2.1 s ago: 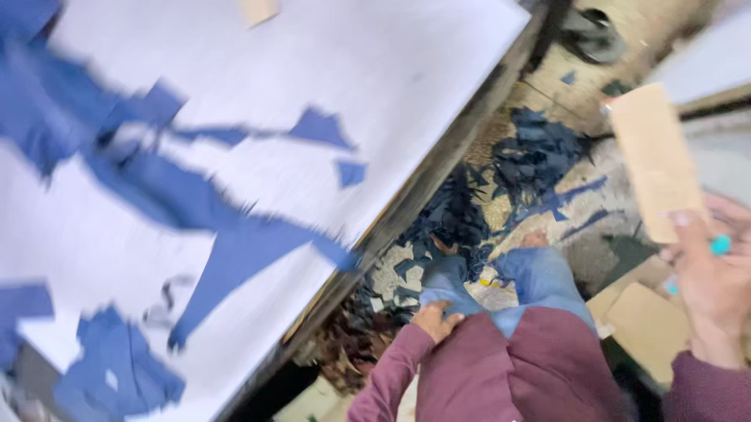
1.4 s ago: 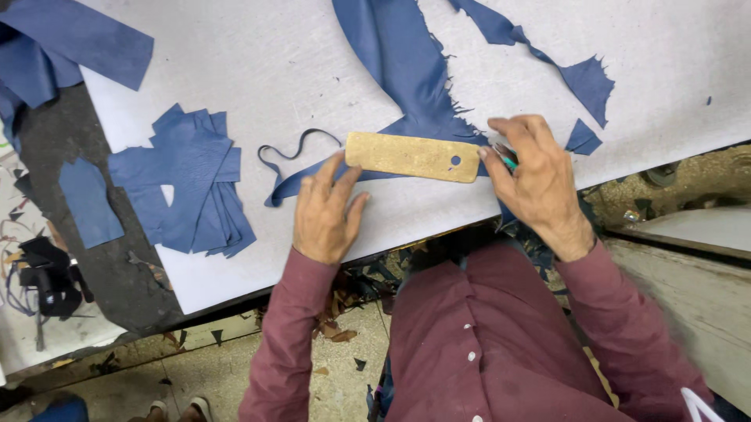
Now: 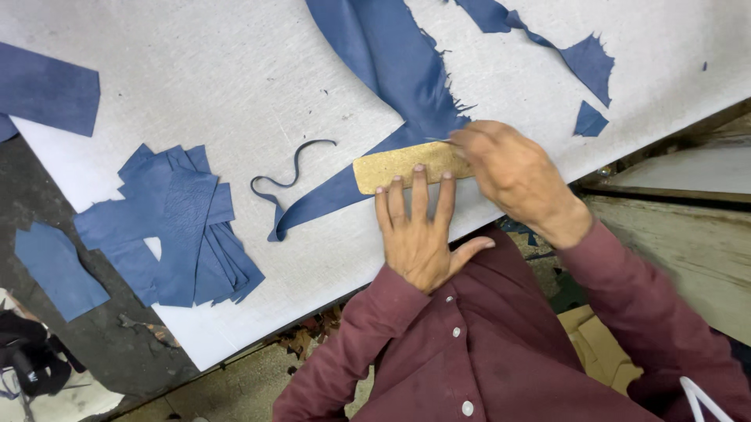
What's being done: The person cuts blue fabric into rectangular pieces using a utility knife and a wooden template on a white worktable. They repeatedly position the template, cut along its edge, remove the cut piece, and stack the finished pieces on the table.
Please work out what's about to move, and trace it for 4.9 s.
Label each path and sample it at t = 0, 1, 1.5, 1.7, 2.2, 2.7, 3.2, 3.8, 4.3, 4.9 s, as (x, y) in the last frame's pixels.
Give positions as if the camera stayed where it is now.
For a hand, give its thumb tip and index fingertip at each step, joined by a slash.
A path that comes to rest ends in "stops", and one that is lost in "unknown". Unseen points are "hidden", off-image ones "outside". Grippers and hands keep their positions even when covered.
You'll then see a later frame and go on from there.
wooden template with hole: (411, 166) (461, 150) (484, 140) (493, 139) (464, 198) (378, 237) (271, 286) (406, 228) (647, 23) (647, 23)
teal utility knife: (518, 145) (524, 135) (446, 209) (471, 194) (529, 159) (529, 185) (150, 212) (452, 229) (548, 123) outside
large ragged blue fabric sheet: (393, 59) (393, 59) (393, 59) (393, 59) (393, 59) (393, 59) (393, 59) (393, 59) (371, 81) (338, 110)
rectangular blue fabric piece: hidden hidden hidden hidden (442, 149) (467, 194) (160, 245) (175, 245) stops
left hand: (486, 239)/(440, 179) (492, 194)/(495, 147) (475, 116)/(514, 108) (492, 127)/(516, 125) (418, 228)/(442, 198) (445, 218)/(441, 181) (148, 294)/(118, 284) (353, 176)/(319, 152) (366, 137)/(347, 128) (343, 194)/(344, 196)
right hand: (469, 153)/(459, 135) (532, 161)/(535, 142) (441, 210)/(445, 190) (412, 189)/(410, 175) (505, 155)/(529, 134) (473, 193)/(480, 172) (149, 206)/(103, 185) (445, 243)/(454, 216) (528, 114)/(521, 87) (336, 0)/outside

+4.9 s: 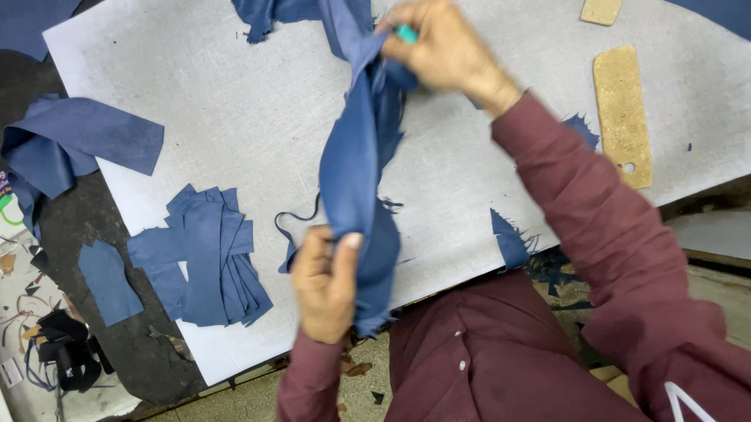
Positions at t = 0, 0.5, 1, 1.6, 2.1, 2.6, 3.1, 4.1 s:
wooden template with hole: (622, 117) (622, 117) (622, 117) (622, 117) (622, 117) (622, 117) (622, 117) (638, 79)
teal utility knife: (405, 33) hidden hidden (599, 159) (597, 49) (545, 122) (658, 193) (704, 196)
large ragged blue fabric sheet: (361, 158) (483, 200) (376, 50) (472, 141) (457, 132) (452, 125) (501, 94) (456, 127)
left hand: (353, 232)/(355, 234) (240, 186)/(257, 202) outside (368, 211)/(343, 171) (536, 243)/(513, 150) (538, 200)/(520, 115) (480, 179)/(471, 113) (358, 234)/(353, 230)
right hand: (371, 70)/(372, 63) (463, 94)/(465, 82) (600, 69)/(607, 59) (572, 152)/(597, 136) (563, 58)/(585, 61) (549, 108)/(560, 74) (648, 181)/(680, 157) (686, 143)/(706, 132)

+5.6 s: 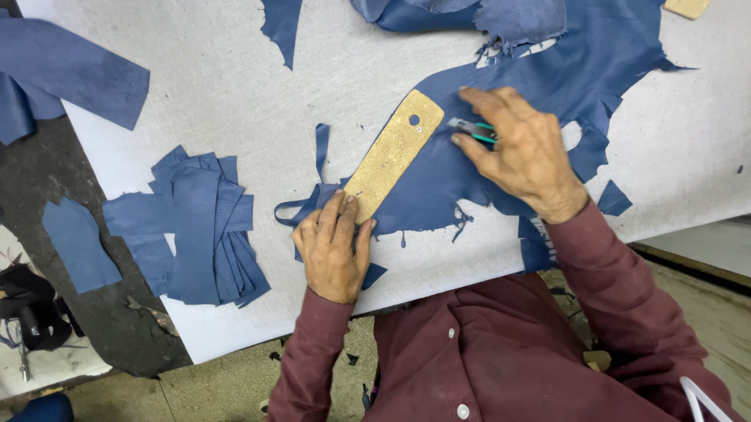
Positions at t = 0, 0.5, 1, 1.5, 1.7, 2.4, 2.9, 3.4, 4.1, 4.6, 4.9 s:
wooden template with hole: (391, 156) (342, 184) (371, 163) (365, 163) (364, 160) (360, 164) (358, 167) (353, 159) (338, 180) (292, 150) (276, 156)
teal utility knife: (476, 131) (510, 177) (407, 188) (544, 44) (406, 110) (332, 223) (374, 242) (377, 155) (463, 94) (459, 187) (459, 184)
large ragged blue fabric sheet: (516, 100) (516, 100) (516, 100) (516, 100) (516, 100) (516, 100) (516, 100) (516, 100) (516, 100) (496, 124) (491, 120)
rectangular blue fabric piece: hidden hidden hidden hidden hidden hidden hidden hidden hidden (399, 143) (347, 142)
left hand: (372, 222)/(352, 199) (328, 235)/(329, 211) (360, 210)/(394, 135) (347, 177)/(388, 142) (352, 173)/(387, 136) (365, 159)/(402, 123) (364, 155)/(401, 124) (460, 271)/(394, 213) (424, 239)/(375, 195) (390, 183)/(357, 166) (328, 150)/(318, 166)
right hand: (456, 138)/(464, 95) (504, 176)/(504, 168) (371, 235)/(357, 228) (471, 97)/(448, 92) (429, 128)/(419, 110) (350, 242)/(340, 223) (392, 256)/(376, 236) (344, 220)/(326, 209) (471, 109)/(470, 90) (444, 187)/(453, 148) (436, 181)/(453, 128)

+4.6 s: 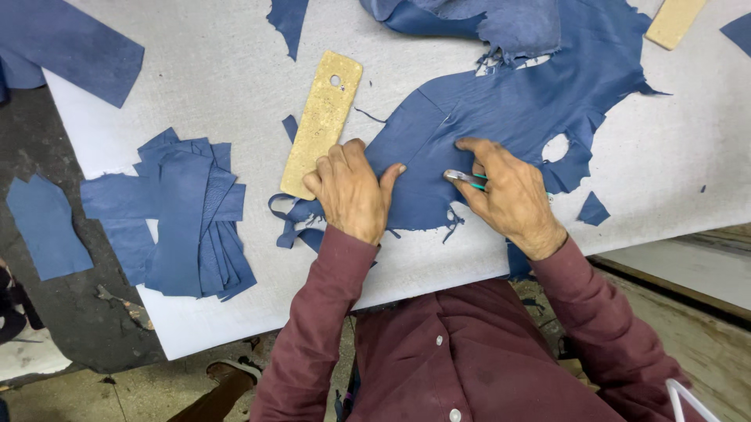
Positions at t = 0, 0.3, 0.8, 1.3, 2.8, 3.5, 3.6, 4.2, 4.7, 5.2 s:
wooden template with hole: (322, 123) (321, 120) (321, 120) (365, 123) (436, 148) (445, 147) (446, 147) (439, 154) (447, 147) (440, 142)
teal utility knife: (467, 179) (467, 177) (485, 277) (493, 264) (413, 216) (491, 179) (488, 181) (482, 104) (511, 119) (630, 6)
large ragged blue fabric sheet: (510, 117) (510, 110) (526, 117) stops
rectangular blue fabric piece: (405, 135) (355, 130) (168, 191) (174, 201) stops
left hand: (397, 173)/(365, 155) (341, 134)/(329, 151) (195, 209)/(138, 201) (307, 172)/(291, 160) (404, 161)/(430, 122) (403, 178)/(460, 111) (404, 176)/(459, 112) (397, 160)/(446, 121) (403, 169)/(439, 122) (427, 196)/(440, 153)
right hand: (452, 178)/(464, 140) (444, 173)/(464, 121) (393, 293)/(388, 248) (470, 248)/(476, 221) (431, 238)/(424, 216) (439, 230)/(424, 215) (434, 226)/(422, 215) (489, 121)/(486, 101) (521, 133)/(513, 114) (555, 64)/(532, 50)

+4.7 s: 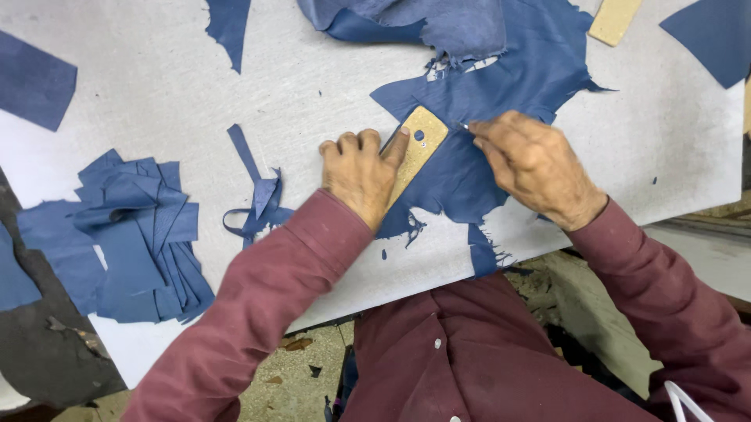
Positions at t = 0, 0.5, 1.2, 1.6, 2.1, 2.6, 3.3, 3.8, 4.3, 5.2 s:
wooden template with hole: (408, 158) (399, 154) (329, 114) stops
teal utility knife: (467, 127) (568, 10) (486, 174) (488, 160) (496, 151) (498, 152) (519, 231) (554, 41) (578, 100) (618, 197)
large ragged blue fabric sheet: (505, 94) (505, 94) (506, 112) (494, 98) (465, 108) (474, 105) (496, 130) (515, 162) (571, 126) (587, 133)
rectangular blue fabric piece: hidden hidden (356, 193) (440, 183) (372, 316) (152, 220) (172, 257) stops
left hand: (368, 182)/(400, 132) (394, 208)/(402, 164) (351, 174)/(337, 184) (451, 209)/(402, 196) (359, 300)/(345, 305) (210, 241)/(118, 231) (406, 219)/(408, 209) (437, 188)/(401, 153) (492, 109)/(484, 57) (443, 186)/(452, 142)
right hand: (478, 140)/(468, 121) (504, 69)/(480, 57) (466, 172)/(477, 124) (477, 164)/(479, 115) (474, 151)/(474, 115) (480, 146)/(482, 114) (486, 219)/(496, 206) (517, 57)/(556, 35) (679, 49)/(683, 54) (596, 175)/(601, 174)

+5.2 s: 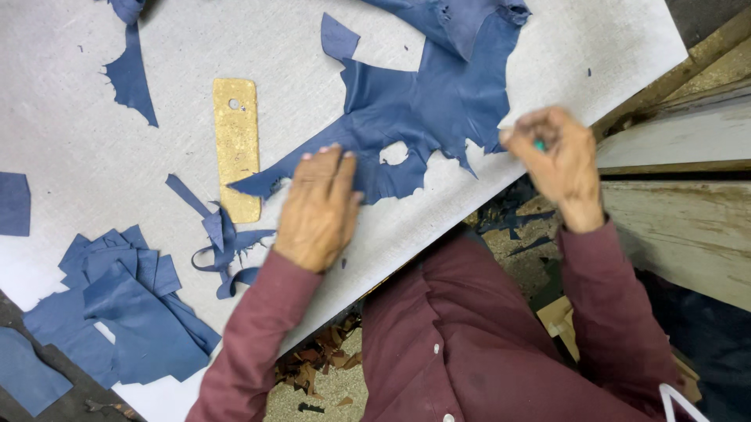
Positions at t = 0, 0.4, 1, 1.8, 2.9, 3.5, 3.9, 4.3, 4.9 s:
wooden template with hole: (237, 150) (237, 150) (237, 150) (186, 180) (365, 133) (365, 132) (345, 151) (361, 132) (364, 124)
teal utility knife: (540, 144) (523, 2) (471, 121) (418, 226) (456, 97) (481, 119) (383, 110) (528, 6) (438, 128)
large ragged blue fabric sheet: (422, 111) (435, 98) (386, 123) (407, 61) stops
left hand: (356, 191)/(345, 148) (415, 203)/(369, 140) (369, 208)/(305, 152) (200, 203)/(164, 196) (367, 266)/(363, 253) (330, 188)/(316, 156) (435, 208)/(373, 148) (428, 204)/(368, 143) (354, 160)/(374, 121)
right hand: (507, 131)/(518, 125) (508, 7)/(523, 3) (451, 110)/(450, 72) (396, 213)/(392, 184) (426, 98)/(449, 87) (475, 125)/(478, 107) (368, 130)/(349, 119) (445, 48)/(427, 37) (444, 125)/(436, 109)

